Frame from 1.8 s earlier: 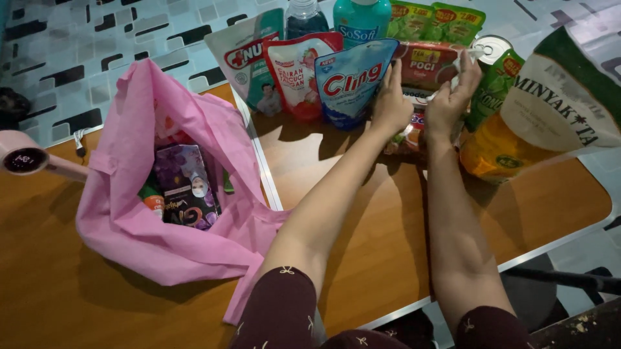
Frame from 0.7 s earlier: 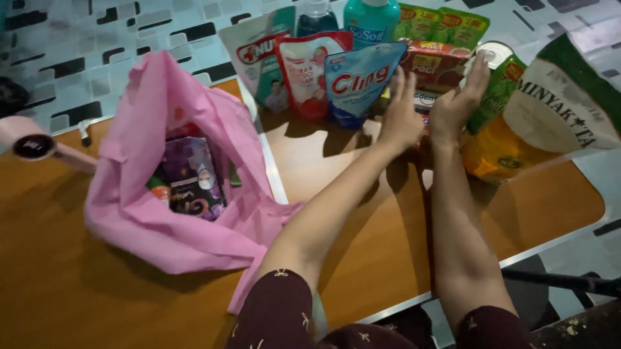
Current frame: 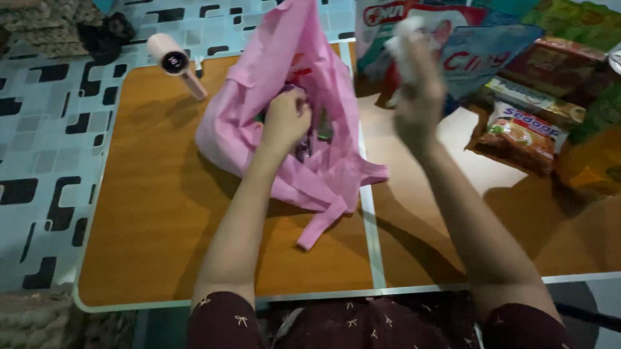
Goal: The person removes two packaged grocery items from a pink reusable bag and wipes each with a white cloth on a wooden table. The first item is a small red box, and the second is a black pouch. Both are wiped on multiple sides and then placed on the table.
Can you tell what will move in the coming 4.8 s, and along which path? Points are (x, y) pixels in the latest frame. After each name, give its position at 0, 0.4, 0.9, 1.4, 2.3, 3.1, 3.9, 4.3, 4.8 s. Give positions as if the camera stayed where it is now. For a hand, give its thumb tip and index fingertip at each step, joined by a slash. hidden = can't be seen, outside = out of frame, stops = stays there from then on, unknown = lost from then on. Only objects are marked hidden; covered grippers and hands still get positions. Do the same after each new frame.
black and purple Giv pouch: (302, 126) (295, 118) (314, 109) (371, 142) (400, 75) (386, 87) (370, 91) (385, 95) (388, 108)
white wiping cloth: (404, 41) (318, 124) (338, 98) (380, 111) hidden hidden (382, 70) (461, 48) (443, 101)
left hand: (302, 107)/(307, 101) (311, 136)/(269, 114) (298, 137)/(289, 115) (352, 132)/(382, 121) (394, 109)/(363, 48) (353, 76)/(357, 97) (371, 95)/(355, 53) (365, 124)/(388, 106) (355, 130)/(384, 108)
right hand: (411, 81)/(410, 38) (330, 138)/(309, 111) (348, 116)/(336, 79) (423, 74)/(354, 112) (418, 62)/(408, 56) (410, 62)/(400, 73) (352, 100)/(371, 52) (461, 66)/(480, 24) (432, 66)/(434, 45)

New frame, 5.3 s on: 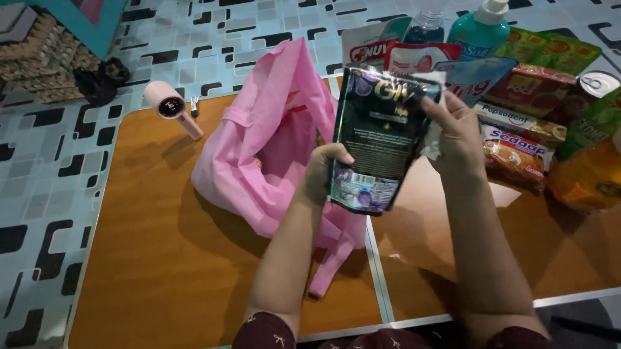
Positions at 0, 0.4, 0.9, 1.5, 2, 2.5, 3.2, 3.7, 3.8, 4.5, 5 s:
black and purple Giv pouch: (378, 140) (370, 173) (367, 177) (372, 184) (374, 182) (366, 182) (375, 182) stops
white wiping cloth: (433, 111) (420, 153) (389, 141) (361, 164) (362, 158) (374, 149) (341, 175) (363, 159) (341, 173) stops
left hand: (351, 162)/(368, 148) (351, 175)/(359, 169) (362, 204)/(342, 168) (355, 209)/(338, 166) (353, 206)/(336, 165) (353, 208)/(336, 166) (353, 208)/(335, 167) stops
right hand: (417, 98)/(421, 84) (406, 159)/(414, 150) (396, 161)/(398, 138) (355, 204)/(351, 167) (366, 190)/(359, 165) (373, 183)/(369, 159) (353, 213)/(335, 187) (354, 198)/(354, 166) (349, 219)/(334, 184) stops

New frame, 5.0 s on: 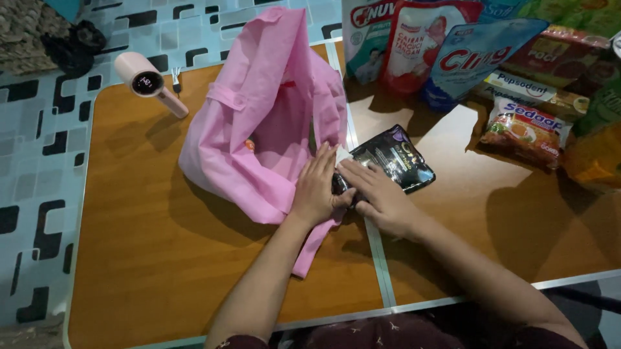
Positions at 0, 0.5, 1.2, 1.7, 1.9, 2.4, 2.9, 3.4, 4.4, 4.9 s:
white wiping cloth: (343, 156) (361, 144) (347, 149) (347, 152) (371, 139) (349, 150) (351, 151) (367, 146) (420, 146) (398, 148)
left hand: (359, 194)/(338, 152) (359, 193)/(343, 160) (339, 165)/(337, 180) (338, 172)/(339, 179) (340, 169)/(341, 175) (348, 170)/(344, 178) stops
right hand: (354, 208)/(337, 171) (363, 185)/(354, 155) (349, 204)/(344, 165) (346, 201)/(338, 165) (369, 185)/(363, 148) (350, 191)/(341, 156) (347, 199)/(342, 160) (353, 198)/(356, 158) (390, 193)/(407, 155) (374, 201)/(387, 161)

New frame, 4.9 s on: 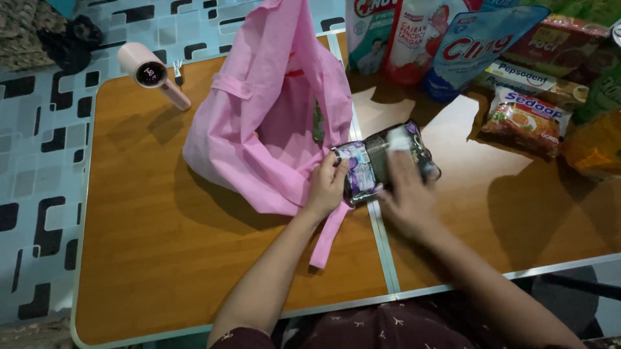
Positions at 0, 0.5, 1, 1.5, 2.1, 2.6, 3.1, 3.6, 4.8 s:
white wiping cloth: (399, 142) (365, 160) (361, 157) (363, 134) (354, 141) (384, 125) (395, 115) (392, 115) (400, 112)
left hand: (347, 163)/(346, 170) (345, 161)/(345, 168) (344, 161)/(345, 168) (344, 161)/(343, 167) (342, 162)/(342, 169) (340, 161)/(340, 171) (340, 162)/(339, 172) (338, 162)/(338, 172) (374, 196)/(369, 162)
right hand: (375, 194)/(388, 155) (352, 220)/(355, 175) (349, 225)/(353, 176) (345, 184)/(350, 143) (343, 187)/(343, 149) (363, 166)/(374, 133) (376, 152)/(388, 126) (376, 150)/(387, 123) (389, 148)/(393, 125)

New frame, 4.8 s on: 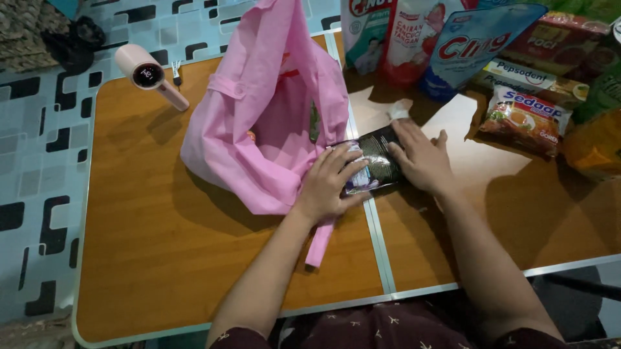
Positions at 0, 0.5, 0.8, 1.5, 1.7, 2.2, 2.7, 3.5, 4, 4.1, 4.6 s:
black and purple Giv pouch: (380, 160) (387, 155) (398, 152) (388, 158) (388, 154) (383, 151) (386, 154) (389, 154) (386, 156) (390, 157) (389, 160)
white wiping cloth: (400, 111) (413, 117) (423, 125) (392, 128) (384, 130) (388, 121) (383, 124) (386, 122) (404, 110) (372, 127) (395, 125)
left hand: (373, 194)/(368, 161) (350, 194)/(374, 162) (368, 170)/(388, 153) (355, 137)/(348, 138) (354, 149)/(344, 135) (341, 149)/(343, 132) (340, 149)/(347, 134) (340, 150)/(349, 138) stops
right hand: (389, 146)/(392, 123) (426, 138)/(410, 120) (431, 129)/(428, 122) (402, 145)/(400, 135) (385, 147)/(388, 127) (381, 145)/(391, 119) (374, 154)/(380, 128) (361, 158)/(377, 130) (373, 145)/(395, 121) (344, 170)/(364, 137) (366, 151)/(386, 136)

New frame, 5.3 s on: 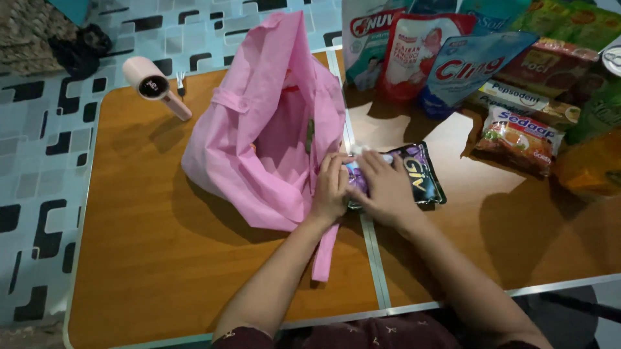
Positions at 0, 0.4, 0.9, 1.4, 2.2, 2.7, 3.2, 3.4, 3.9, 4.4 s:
white wiping cloth: (361, 151) (415, 139) (406, 142) (380, 157) (426, 149) (397, 152) (364, 173) (411, 154) (378, 176) (374, 178)
left hand: (344, 169)/(353, 165) (343, 170)/(354, 163) (345, 171)/(357, 166) (344, 171)/(356, 166) (377, 212)/(367, 166) (375, 212)/(367, 167) (366, 222)/(364, 167) (373, 226)/(366, 167) (370, 233)/(365, 169) (372, 220)/(364, 169)
right hand: (349, 188)/(361, 159) (389, 174)/(410, 151) (392, 178)/(403, 150) (363, 205)/(374, 163) (403, 194)/(422, 159) (378, 209)/(391, 162) (351, 239)/(354, 184) (389, 206)/(403, 165) (363, 236)/(372, 185) (349, 243)/(364, 190)

